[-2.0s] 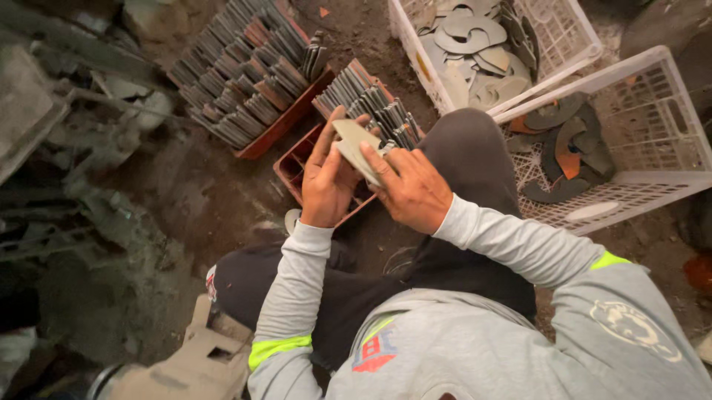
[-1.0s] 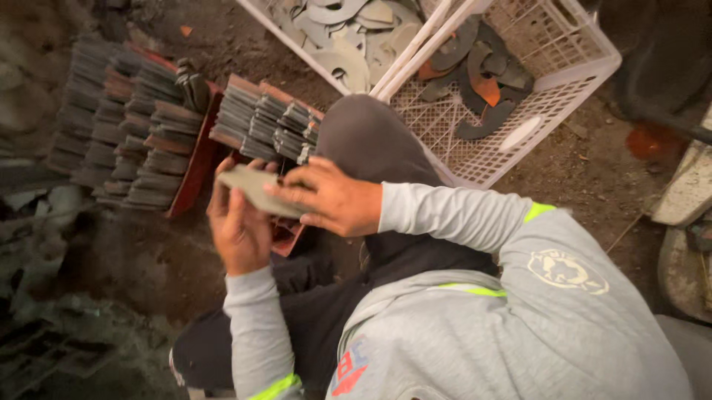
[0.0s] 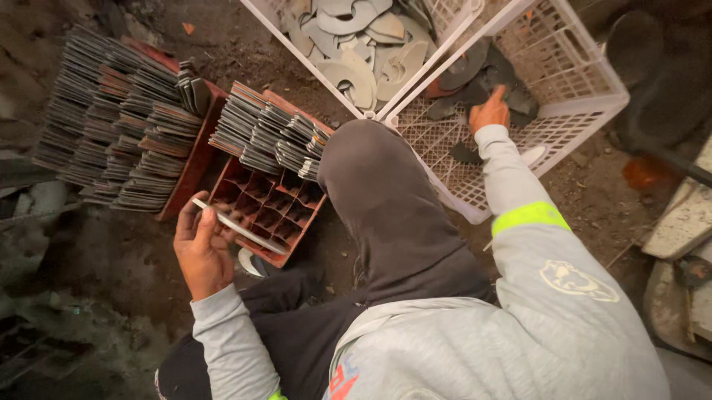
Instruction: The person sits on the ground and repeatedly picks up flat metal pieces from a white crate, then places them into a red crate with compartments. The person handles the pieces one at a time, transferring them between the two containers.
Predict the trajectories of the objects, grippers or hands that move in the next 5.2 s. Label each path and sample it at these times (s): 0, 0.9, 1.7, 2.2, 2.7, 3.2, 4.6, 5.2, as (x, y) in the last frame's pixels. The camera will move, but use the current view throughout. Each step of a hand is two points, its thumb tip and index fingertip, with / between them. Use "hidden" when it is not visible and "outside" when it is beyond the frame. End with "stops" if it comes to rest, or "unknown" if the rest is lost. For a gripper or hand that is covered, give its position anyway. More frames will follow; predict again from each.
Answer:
light grey curved metal plates: (238, 227) (261, 218) (163, 200) (177, 182) (206, 159) (210, 159) hidden hidden
rusty orange curved plate: (489, 84) (254, 187) (166, 204) (177, 186) (205, 162) (209, 162) hidden hidden
left hand: (208, 210)/(203, 195) (218, 209)/(216, 200) (136, 198)/(125, 168) (154, 178)/(129, 163) (194, 143)/(168, 133) (197, 145)/(174, 135) (188, 162)/(166, 143) (194, 227)/(176, 208)
right hand: (477, 99)/(499, 72) (290, 185)/(297, 179) (212, 223)/(175, 197) (192, 173)/(155, 139) (211, 157)/(199, 133) (217, 174)/(204, 151) (326, 24)/(316, 4) (340, 73)/(346, 51)

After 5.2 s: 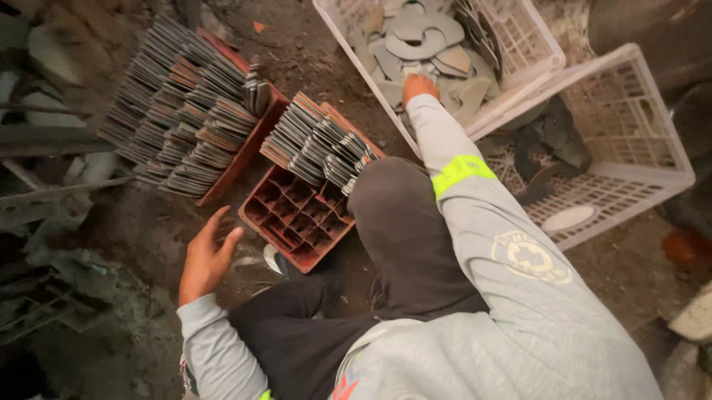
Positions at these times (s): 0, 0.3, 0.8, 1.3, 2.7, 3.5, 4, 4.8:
light grey curved metal plates: (414, 76) (415, 56) (314, 238) (303, 203) (281, 217) (267, 233) (273, 229) (313, 245)
dark curved plate: hidden hidden hidden hidden hidden (527, 223) (515, 183) (545, 148)
left hand: (240, 231)/(225, 208) (259, 220)/(247, 196) (295, 247)/(306, 205) (255, 215)/(275, 205) (259, 205)/(263, 181) (241, 223)/(238, 197) (250, 217)/(248, 201) (285, 225)/(282, 219)
right hand: (400, 97)/(411, 76) (408, 65)/(424, 45) (338, 266)/(333, 256) (320, 202)/(325, 198) (303, 246)/(282, 216) (523, 136)/(516, 131) (501, 187)/(509, 172) (548, 144)/(557, 141)

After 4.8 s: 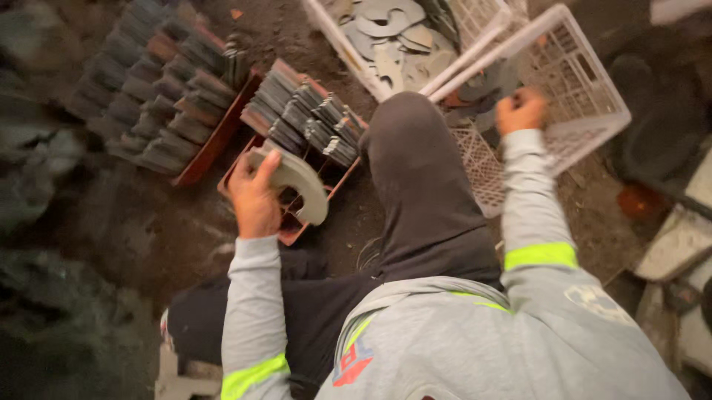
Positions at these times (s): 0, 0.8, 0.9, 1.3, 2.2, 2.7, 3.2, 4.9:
light grey curved metal plates: (300, 178) (314, 175) (305, 162) (240, 129) (223, 136) (259, 146) (274, 148) hidden
dark curved plate: (506, 94) (307, 144) (307, 156) (242, 128) (256, 140) (261, 144) hidden hidden
left hand: (272, 154)/(268, 151) (279, 149)/(276, 133) (270, 142)/(262, 124) (217, 131)/(208, 106) (196, 136)/(187, 113) (249, 130)/(228, 117) (266, 134)/(247, 119) (232, 180)/(216, 160)
right hand: (509, 90)/(516, 86) (322, 145)/(305, 135) (318, 154)/(294, 137) (271, 148)/(249, 125) (266, 165)/(229, 134) (275, 106)/(268, 52) (274, 127)/(262, 83) (390, 39)/(400, 23)

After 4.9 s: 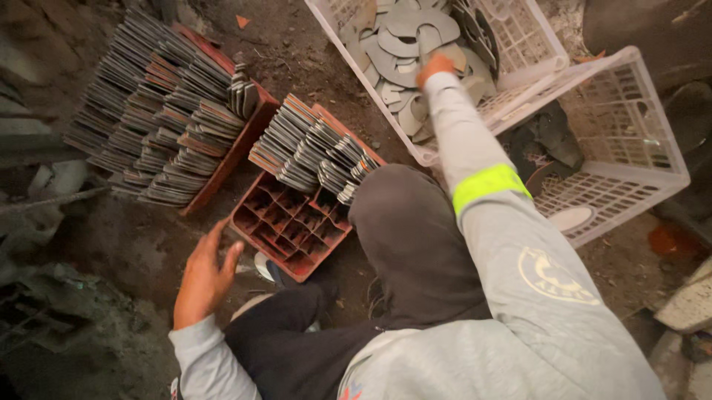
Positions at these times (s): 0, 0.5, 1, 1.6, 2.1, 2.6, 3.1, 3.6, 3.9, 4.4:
light grey curved metal plates: (428, 44) (431, 33) (434, 19) (294, 247) (290, 268) (266, 251) (281, 250) (319, 235) (325, 245) (232, 232)
rusty orange curved plate: hidden hidden hidden hidden (572, 242) (549, 192) (538, 168) (593, 109) (310, 219) (232, 235)
left hand: (241, 244)/(225, 219) (241, 248)/(227, 222) (242, 243)/(224, 216) (257, 252)/(252, 206) (253, 278)/(257, 232) (234, 242)/(225, 212) (258, 236)/(254, 214) (270, 226)/(275, 219) (256, 223)/(264, 214) (207, 233)/(196, 206)

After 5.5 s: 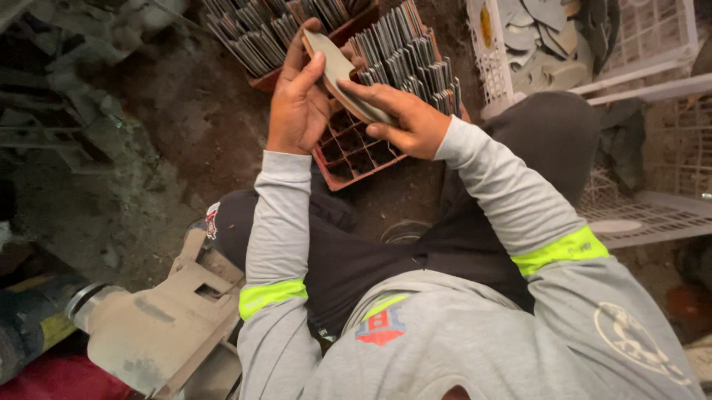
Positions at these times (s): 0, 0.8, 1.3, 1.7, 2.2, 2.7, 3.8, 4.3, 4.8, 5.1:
light grey curved metal plates: (339, 80) (390, 95) (401, 102) (401, 103) (396, 101) hidden hidden hidden hidden hidden
rusty orange curved plate: (335, 86) (388, 96) hidden hidden hidden hidden hidden hidden hidden hidden
light grey curved metal plates: hidden hidden hidden hidden hidden hidden outside outside (441, 41) (393, 76)
left hand: (312, 57)/(314, 24) (397, 82)/(383, 58) (401, 110)/(395, 83) (402, 114)/(393, 81) (404, 99)/(386, 80) (299, 26)/(290, 8) (366, 88)/(363, 53) (385, 94)/(397, 50) (422, 128)/(434, 73) (372, 72)/(389, 71)
right hand: (366, 134)/(345, 82) (414, 78)/(416, 30) (413, 85)/(411, 46) (415, 89)/(417, 52) (420, 90)/(420, 52) (539, 3)/outside outside (514, 17)/(500, 7) (457, 54)/(444, 57) (405, 112)/(395, 83)

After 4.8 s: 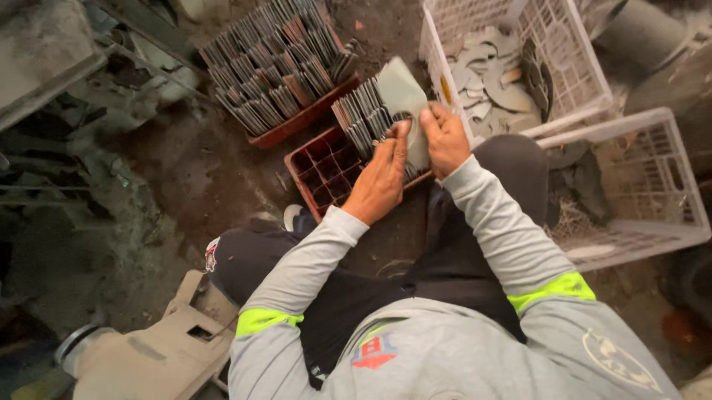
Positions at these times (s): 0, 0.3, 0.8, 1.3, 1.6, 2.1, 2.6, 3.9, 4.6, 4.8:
light grey curved metal plates: (405, 100) (369, 128) (365, 144) (347, 157) (367, 167) (364, 157) (358, 152) (332, 123) (350, 140) (363, 152)
dark curved plate: hidden hidden (610, 195) (561, 189) (560, 199) (587, 186) (425, 85) (326, 124) (347, 139) (362, 150)
left hand: (397, 168)/(401, 122) (352, 125)/(367, 124) (335, 122)/(345, 104) (336, 132)/(334, 112) (358, 145)/(355, 126) (338, 129)/(335, 125) (327, 126)/(325, 121) (309, 111)/(316, 94) (335, 128)/(325, 106) (362, 137)/(353, 117)
right hand: (419, 110)/(410, 112) (381, 155)/(371, 132) (379, 191)/(376, 149) (545, 193)/(569, 197) (550, 199)/(574, 198) (595, 170)/(601, 154) (410, 111)/(421, 53) (357, 152)/(339, 123) (374, 143)/(367, 92) (393, 125)/(392, 89)

